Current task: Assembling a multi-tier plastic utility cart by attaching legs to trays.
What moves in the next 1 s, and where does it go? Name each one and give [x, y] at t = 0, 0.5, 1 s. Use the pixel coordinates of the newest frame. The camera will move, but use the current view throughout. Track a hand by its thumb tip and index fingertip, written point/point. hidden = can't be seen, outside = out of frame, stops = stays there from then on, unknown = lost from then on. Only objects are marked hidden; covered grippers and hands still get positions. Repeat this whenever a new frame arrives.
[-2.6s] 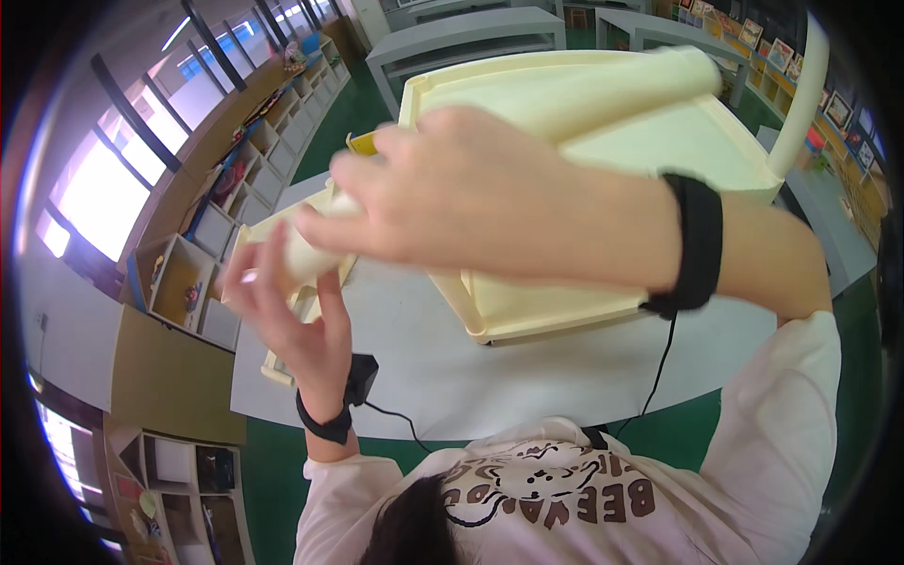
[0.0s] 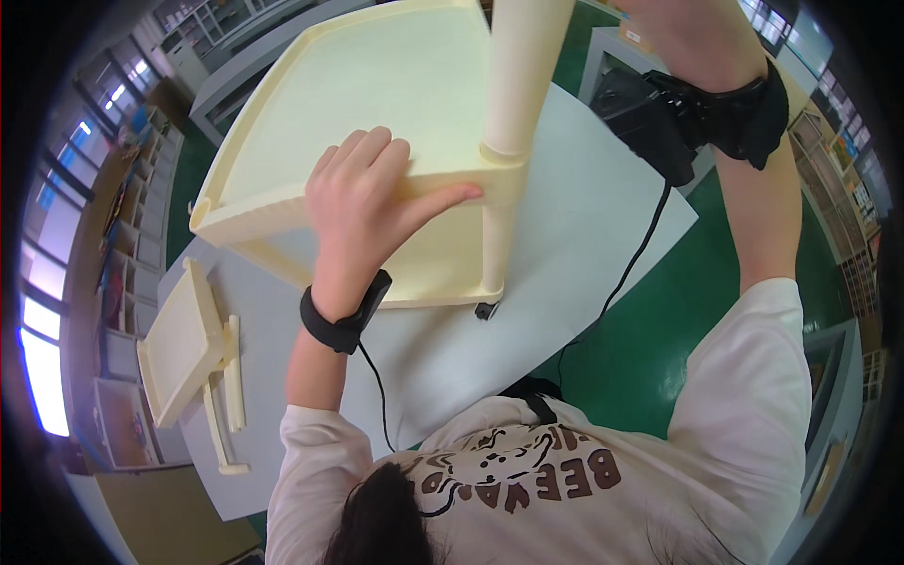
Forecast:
cream plastic tube leg: hidden [539, 29] [541, 10]
left hand: [472, 188]/[383, 187] [513, 133]/[441, 143] [513, 127]/[448, 141]

